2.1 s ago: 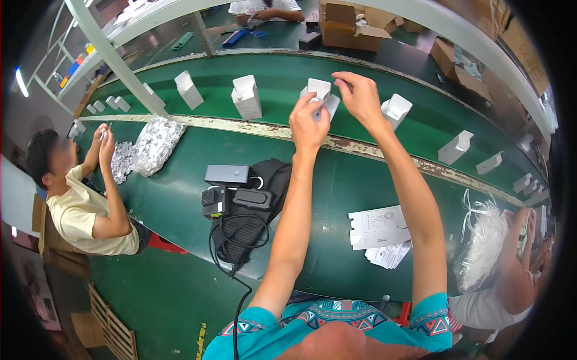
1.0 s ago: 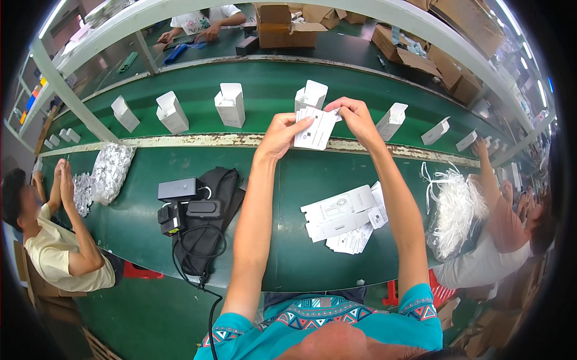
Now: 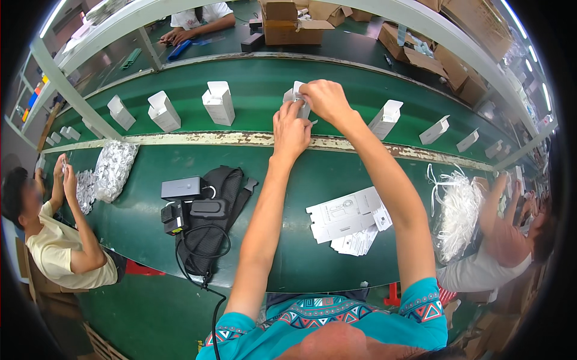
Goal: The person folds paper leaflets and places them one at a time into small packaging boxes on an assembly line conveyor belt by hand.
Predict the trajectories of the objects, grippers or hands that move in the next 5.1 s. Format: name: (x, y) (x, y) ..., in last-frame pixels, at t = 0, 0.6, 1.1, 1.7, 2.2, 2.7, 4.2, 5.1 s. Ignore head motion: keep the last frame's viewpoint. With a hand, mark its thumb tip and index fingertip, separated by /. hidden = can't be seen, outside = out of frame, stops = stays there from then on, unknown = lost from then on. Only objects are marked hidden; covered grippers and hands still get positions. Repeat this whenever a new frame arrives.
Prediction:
bunch of white paper leaflets: hidden hidden hidden hidden (272, 109) (343, 128) (338, 154) (310, 148)
folded white paper leaflet: (299, 94) (283, 93) (276, 93) (265, 95) hidden hidden hidden hidden
folded white paper leaflet: hidden hidden hidden hidden hidden hidden (352, 132) (301, 101)
left hand: (308, 128)/(310, 122) (294, 117)/(294, 112) (290, 117)/(289, 111) (277, 117)/(275, 108) (271, 111)/(266, 108) (340, 114)/(343, 112) (343, 139)/(347, 134) (301, 124)/(304, 112)
right hand: (307, 96)/(306, 95) (293, 97)/(290, 93) (284, 97)/(283, 95) (273, 103)/(272, 98) (298, 84)/(288, 79) (358, 120)/(359, 122) (359, 125)/(349, 124) (308, 103)/(305, 99)

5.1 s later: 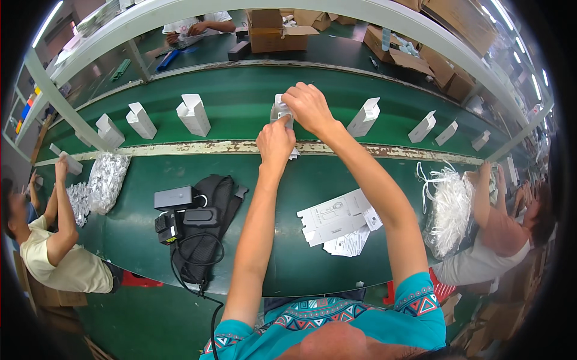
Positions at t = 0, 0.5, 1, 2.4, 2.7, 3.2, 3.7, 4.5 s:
bunch of white paper leaflets: (294, 153) (287, 151) (281, 147) (365, 170) (361, 177) (355, 179) (316, 157) (312, 154)
folded white paper leaflet: hidden hidden hidden hidden (371, 163) (366, 165) (313, 99) hidden
left hand: (284, 129)/(287, 117) (277, 126)/(279, 120) (268, 123)/(268, 112) (353, 159)/(357, 159) (361, 164)/(361, 167) (361, 161)/(361, 161) (307, 141)/(304, 110) (310, 138)/(308, 115)
right hand: (291, 108)/(288, 104) (282, 113)/(279, 108) (295, 108)/(288, 103) (381, 168)/(377, 168) (378, 172)/(375, 165) (378, 168)/(376, 162) (326, 102)/(319, 96) (342, 133)/(338, 125)

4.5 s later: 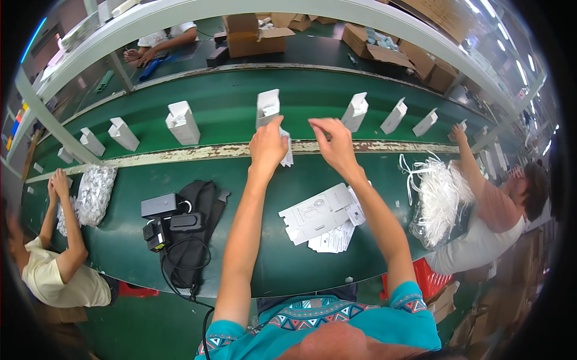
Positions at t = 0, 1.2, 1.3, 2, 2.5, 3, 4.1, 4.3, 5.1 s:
bunch of white paper leaflets: (287, 151) (338, 160) (339, 160) (343, 159) (334, 155) (333, 155) hidden hidden hidden
folded white paper leaflet: hidden hidden hidden hidden (359, 158) (362, 151) (287, 107) (288, 108) hidden
left hand: (285, 135)/(281, 112) (339, 153)/(334, 155) (339, 152)/(334, 154) (341, 155)/(335, 154) (336, 148)/(335, 147) (331, 151)/(332, 129) (289, 136)/(288, 116) (287, 134)/(287, 118) (270, 126)/(269, 108)
right hand: (315, 128)/(311, 121) (357, 162)/(352, 161) (357, 162)/(353, 161) (357, 165)/(353, 159) (370, 163)/(365, 156) (365, 161)/(367, 151) (295, 108)/(292, 103) (295, 108)/(293, 104) (305, 104)/(298, 98)

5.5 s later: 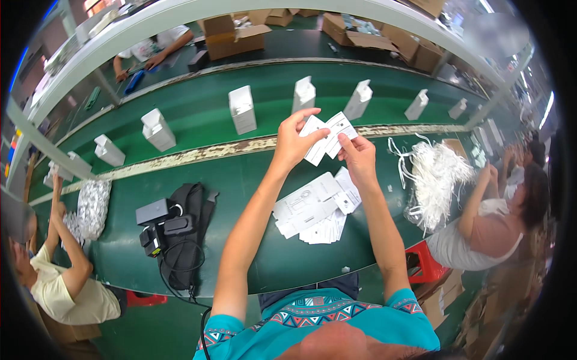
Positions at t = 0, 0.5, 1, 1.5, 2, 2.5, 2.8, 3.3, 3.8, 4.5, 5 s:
bunch of white paper leaflets: (315, 141) (333, 157) (323, 162) hidden hidden hidden (325, 134) (342, 146) (340, 143) (298, 97) hidden
folded white paper leaflet: (339, 132) (346, 148) (339, 149) (294, 86) (276, 104) hidden hidden hidden hidden hidden hidden
left hand: (323, 129)/(319, 111) (329, 148)/(331, 156) (334, 146)/(331, 152) (283, 121)/(275, 97) (282, 125)/(280, 109) (276, 120)/(270, 99) (327, 117)/(315, 98) (338, 138)/(338, 142) (335, 136)/(334, 137) (300, 119)/(298, 107) (293, 114)/(292, 108)
right hand: (342, 135)/(337, 136) (349, 152)/(347, 153) (351, 153)/(346, 144) (309, 89)/(307, 82) (282, 99)/(278, 98) (299, 116)/(291, 109) (338, 134)/(329, 135) (348, 147)/(345, 140) (351, 145)/(348, 138) (305, 89)/(302, 86) (298, 96)/(294, 93)

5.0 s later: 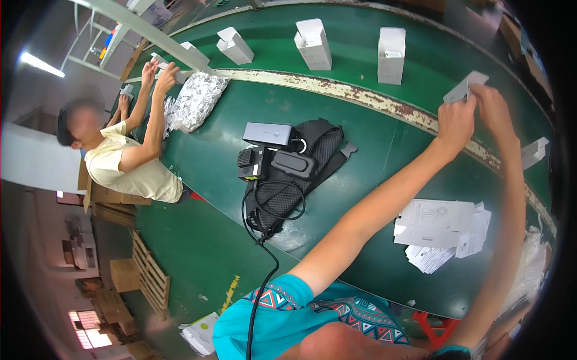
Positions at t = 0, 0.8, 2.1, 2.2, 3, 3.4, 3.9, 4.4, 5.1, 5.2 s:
left hand: (467, 112)/(469, 105) (455, 98)/(455, 87) (468, 147)/(469, 145) (470, 150)/(471, 147) (467, 141)/(468, 140) (462, 141)/(464, 140) (468, 205)/(467, 185) (457, 215)/(466, 196) (453, 220)/(459, 199) (454, 220)/(460, 199)
right hand: (478, 95)/(474, 88) (488, 142)/(480, 122) (486, 241)/(488, 238) (488, 242)/(490, 240) (482, 216)/(490, 219) (460, 224)/(474, 216) (470, 215)/(475, 214) (467, 229)/(484, 202) (468, 228)/(480, 209) (470, 224)/(482, 209)

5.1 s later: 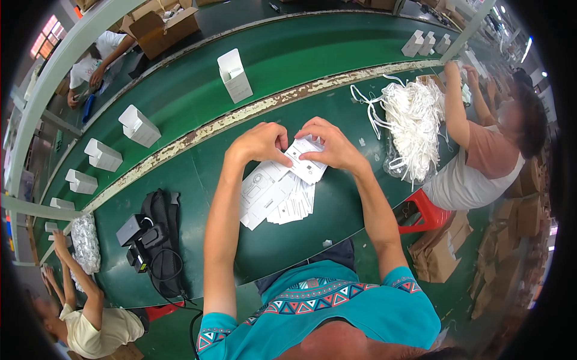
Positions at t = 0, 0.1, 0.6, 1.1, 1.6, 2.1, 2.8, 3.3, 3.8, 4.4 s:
bunch of white printed leaflets: (306, 158) (307, 157) (307, 142) (310, 119) (303, 126) (298, 127) hidden hidden hidden (269, 109)
folded white paper leaflet: hidden hidden hidden hidden (312, 112) (306, 112) (194, 67) (174, 99) hidden hidden
left hand: (288, 167)/(280, 150) (288, 166)/(281, 149) (296, 148)/(288, 137) (298, 117)/(295, 118) (294, 105)/(300, 114) (301, 112)/(300, 113) (209, 113)/(189, 86) (191, 120)/(181, 101) (183, 123)/(173, 106) (273, 106)/(266, 88)
right hand: (305, 158)/(299, 138) (305, 154)/(301, 136) (313, 128)/(311, 125) (322, 114)/(318, 111) (324, 117)/(320, 108) (321, 116)/(318, 109) (204, 62)/(202, 57) (177, 94)/(173, 92) (184, 100)/(179, 100) (291, 100)/(287, 98)

